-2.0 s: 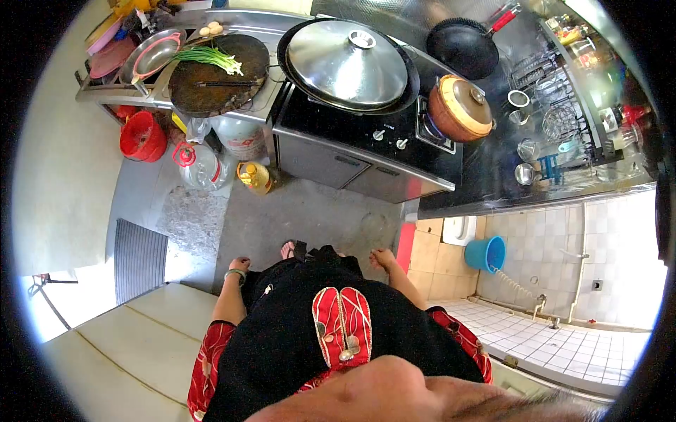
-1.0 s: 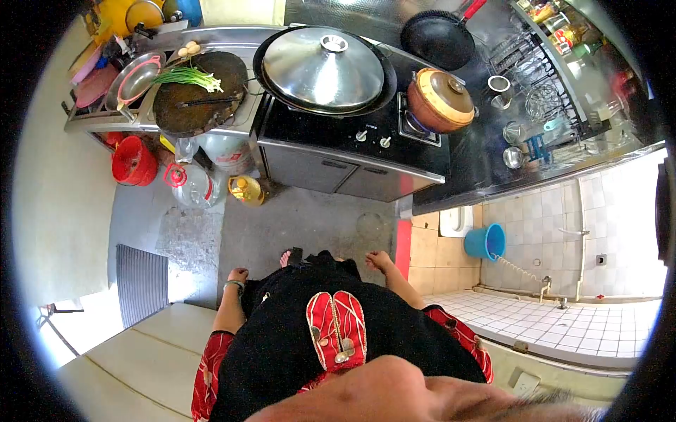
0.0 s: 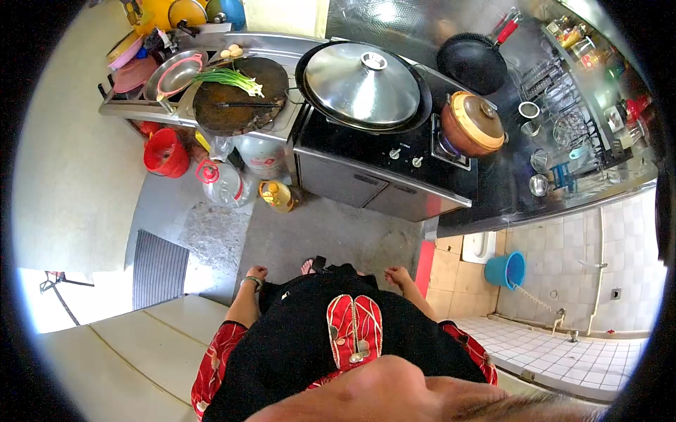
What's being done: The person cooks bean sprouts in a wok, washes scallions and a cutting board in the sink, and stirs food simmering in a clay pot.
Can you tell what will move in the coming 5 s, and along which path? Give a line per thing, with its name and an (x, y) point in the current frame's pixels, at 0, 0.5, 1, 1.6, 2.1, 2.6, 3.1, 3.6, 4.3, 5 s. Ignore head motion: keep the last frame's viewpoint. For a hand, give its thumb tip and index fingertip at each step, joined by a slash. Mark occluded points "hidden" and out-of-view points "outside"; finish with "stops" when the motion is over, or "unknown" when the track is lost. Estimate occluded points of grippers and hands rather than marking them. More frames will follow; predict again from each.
left hand: (267, 271)/(266, 270) (268, 272)/(267, 270) (267, 275)/(266, 273) (269, 272)/(267, 271) (268, 273)/(267, 271) (268, 272)/(266, 271) (268, 272)/(266, 271) (264, 275)/(263, 274) (253, 248)/(253, 249) (195, 71)/(194, 69)
right hand: (384, 269)/(385, 272) (384, 271)/(384, 275) (384, 269)/(384, 272) (384, 267)/(384, 271) (384, 269)/(384, 273) (385, 267)/(384, 271) (383, 268)/(383, 273) (382, 267)/(381, 271) (376, 232)/(377, 236) (363, 223)/(360, 225)

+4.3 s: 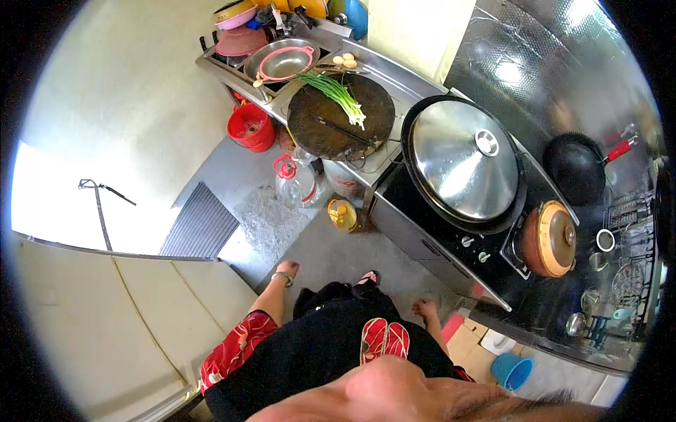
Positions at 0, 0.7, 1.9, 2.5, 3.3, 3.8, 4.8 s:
light brown egg: (351, 63) (351, 63) (351, 44) (296, 10) (321, 23) (350, 65) hidden
left hand: (298, 266)/(298, 265) (299, 77)/(299, 75) (350, 47)/(354, 43) (290, 13)/(296, 3) (314, 30)/(320, 18) (348, 67)/(355, 62) (351, 62)/(353, 59)
right hand: (416, 299)/(415, 302) (408, 288)/(404, 288) (365, 253)/(360, 254) (366, 249)/(363, 252) (367, 232)/(363, 234) (361, 248)/(357, 249) (356, 255)/(350, 258)

